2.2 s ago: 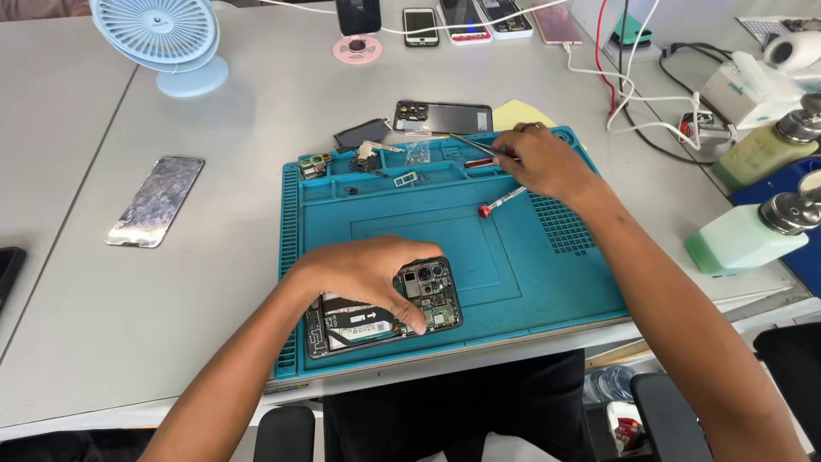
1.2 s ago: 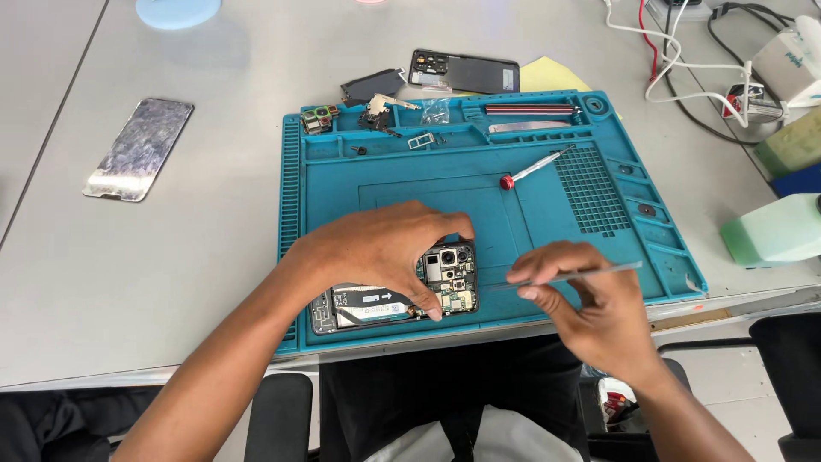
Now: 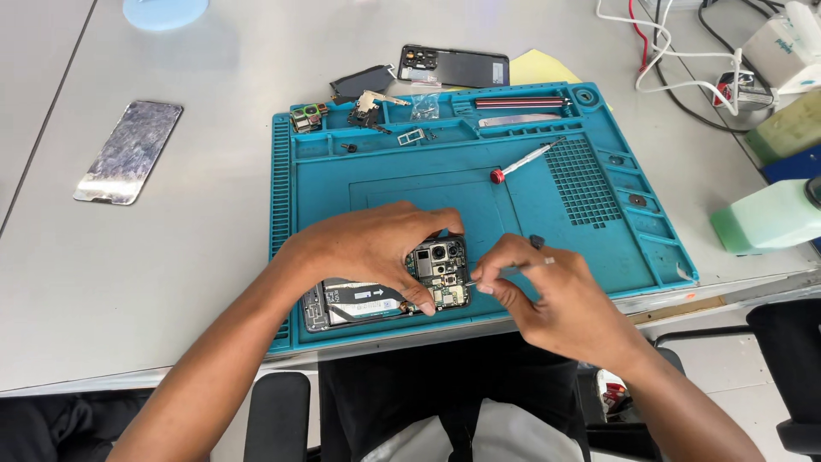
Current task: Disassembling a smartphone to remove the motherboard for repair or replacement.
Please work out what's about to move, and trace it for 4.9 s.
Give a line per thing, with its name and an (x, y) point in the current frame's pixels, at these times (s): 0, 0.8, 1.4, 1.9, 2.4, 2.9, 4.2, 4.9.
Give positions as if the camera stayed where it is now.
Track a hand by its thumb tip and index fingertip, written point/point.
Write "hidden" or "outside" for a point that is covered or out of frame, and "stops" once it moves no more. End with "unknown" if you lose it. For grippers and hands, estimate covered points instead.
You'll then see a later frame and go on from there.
metal tweezers: (511, 271) (516, 238) (558, 297) (542, 329) (520, 351) (523, 351) (546, 298) (544, 300)
left hand: (435, 318)/(458, 244) (437, 320)/(460, 249) (427, 318)/(457, 240) (402, 336)/(451, 247) (402, 336)/(446, 242) (413, 317)/(438, 257) (383, 303)/(397, 291) (395, 297)/(400, 286)
right hand: (486, 284)/(489, 277) (486, 261)/(493, 251) (509, 304)/(529, 294) (498, 329)/(508, 313) (478, 352)/(492, 321) (480, 348)/(496, 327) (526, 295)/(511, 290) (523, 297)/(510, 293)

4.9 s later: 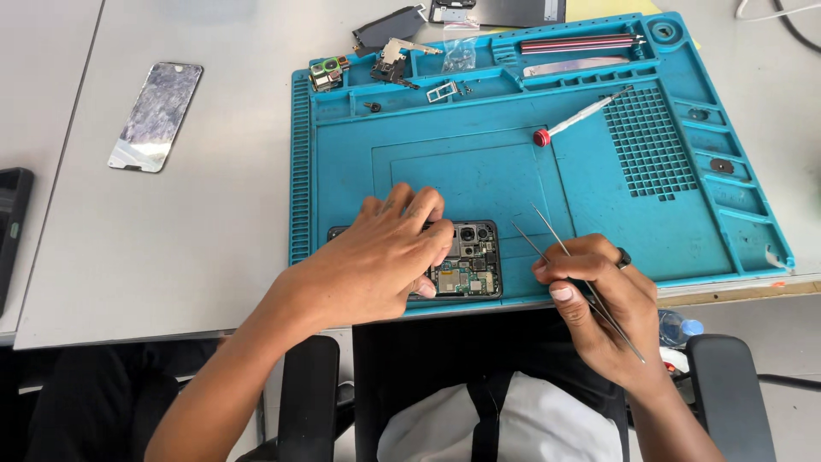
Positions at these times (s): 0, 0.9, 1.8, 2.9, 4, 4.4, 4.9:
metal tweezers: (585, 289) (586, 289) (593, 293) (590, 280) (574, 245) (559, 227) (512, 224)
left hand: (417, 273)/(421, 262) (397, 279)/(429, 285) (428, 258)/(430, 252) (415, 241)/(418, 246) (407, 313)/(419, 228) (404, 307)/(421, 233) (403, 307)/(417, 231)
right hand: (559, 283)/(545, 277) (561, 282)/(545, 276) (565, 286)/(549, 280) (544, 302)/(548, 241) (596, 232)/(530, 233) (540, 214)/(517, 222) (464, 230)/(464, 239)

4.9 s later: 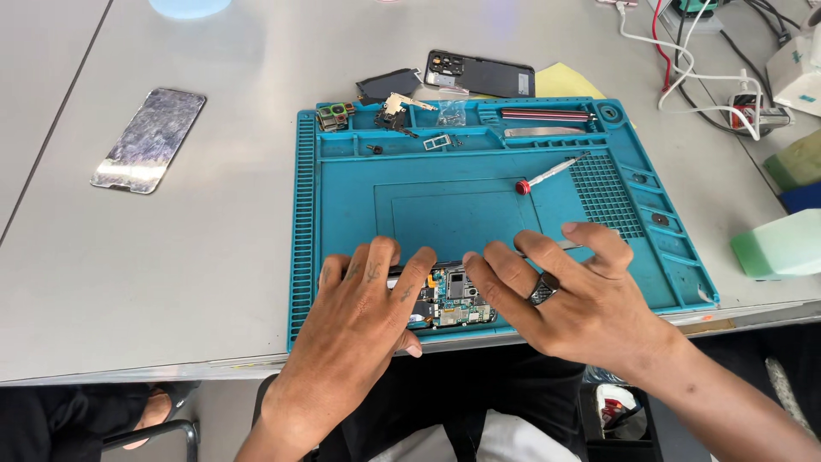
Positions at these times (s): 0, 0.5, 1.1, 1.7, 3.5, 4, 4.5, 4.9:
metal tweezers: (529, 254) (523, 268) (510, 238) (550, 222) (539, 88) (522, 136) (535, 225) (531, 232)
left hand: (406, 335)/(432, 261) (409, 335)/(429, 262) (415, 335)/(432, 268) (426, 355)/(419, 259) outside unknown
right hand: (486, 258)/(484, 267) (471, 270)/(471, 273) (507, 231)/(467, 255) (538, 224)/(510, 222) (529, 92)/(522, 50) (502, 150)/(489, 124) (509, 234)/(495, 209) (515, 241)/(494, 206)

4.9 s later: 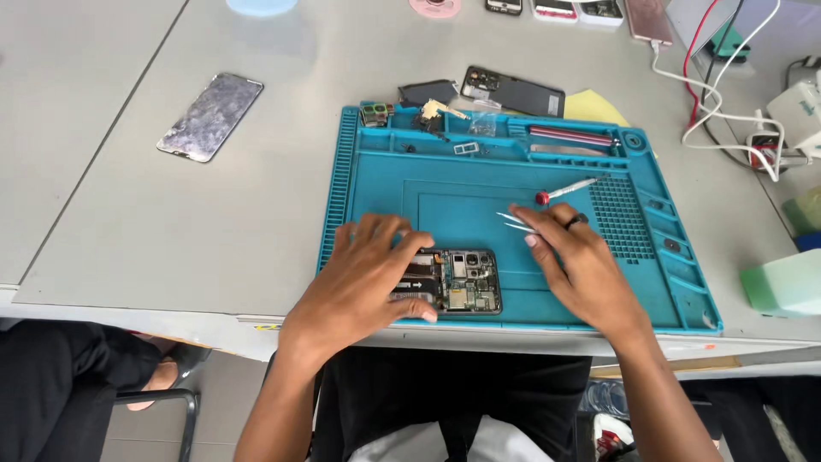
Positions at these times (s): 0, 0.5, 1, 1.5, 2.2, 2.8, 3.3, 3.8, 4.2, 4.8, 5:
metal tweezers: (545, 232) (546, 238) (555, 221) (551, 156) (535, 262) (527, 280) (537, 293) (548, 257) (556, 243) (557, 252) (559, 254)
left hand: (437, 316)/(427, 246) (431, 321)/(432, 241) (431, 325)/(437, 249) (424, 333)/(430, 251) (433, 324)/(430, 247) (436, 321)/(429, 246) (430, 327)/(432, 247) (439, 323)/(429, 250) stops
right hand: (530, 240)/(513, 206) (530, 251)/(514, 215) (537, 224)/(529, 180) (537, 149)/(526, 123) (539, 267)/(507, 255) (529, 282)/(490, 279) (526, 296)/(493, 289) (545, 257)/(521, 232) (540, 240)/(529, 199) (544, 249)/(531, 211) (547, 252)/(532, 216)

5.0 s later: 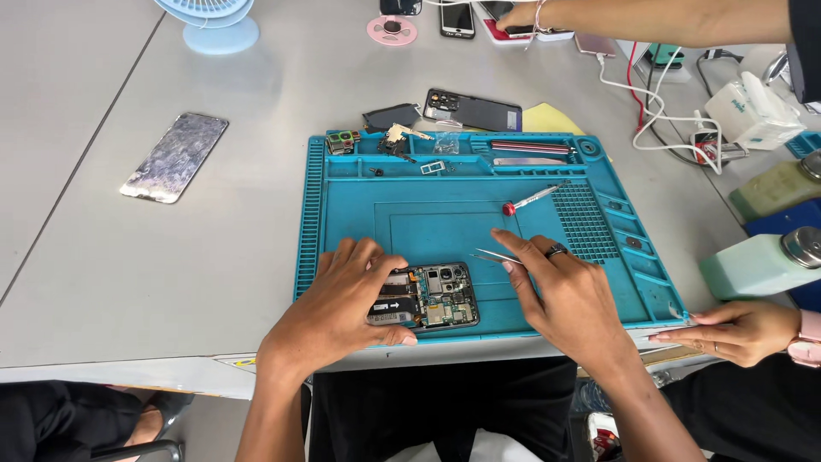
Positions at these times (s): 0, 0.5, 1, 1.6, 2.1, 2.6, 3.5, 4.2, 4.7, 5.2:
metal tweezers: (526, 264) (538, 271) (540, 276) (546, 279) (542, 279) (520, 279) (509, 291) (523, 292) (534, 294) (533, 303)
right hand: (515, 264)/(498, 230) (524, 273)/(505, 243) (526, 275)/(507, 245) (530, 279)/(511, 245) (527, 280)/(507, 248) (510, 288)/(492, 257) (499, 305)/(475, 279) (542, 286)/(492, 285) (538, 290)/(498, 280) (525, 298)/(500, 290)

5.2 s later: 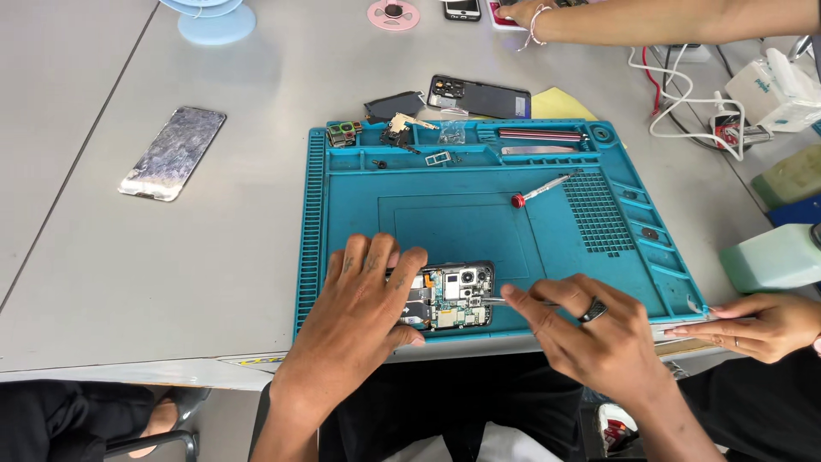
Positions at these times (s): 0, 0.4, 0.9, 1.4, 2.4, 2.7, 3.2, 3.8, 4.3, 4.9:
metal tweezers: (543, 303) (525, 299) (547, 295) (568, 266) (560, 303) (551, 314) (543, 333) (541, 328) stops
left hand: (423, 346)/(421, 267) (422, 342)/(415, 267) (419, 344)/(417, 268) (419, 338)/(419, 269) (418, 338)/(419, 267) (416, 340)/(417, 267) (421, 344)/(418, 263) (430, 338)/(419, 268) (435, 336)/(417, 272) (460, 336)/(454, 244)
right hand: (533, 297)/(507, 290) (521, 297)/(492, 288) (540, 284)/(516, 281) (540, 263)/(519, 270) (525, 303)/(511, 306) (513, 316)/(509, 309) (513, 328)/(505, 319) (517, 325)/(505, 318) stops

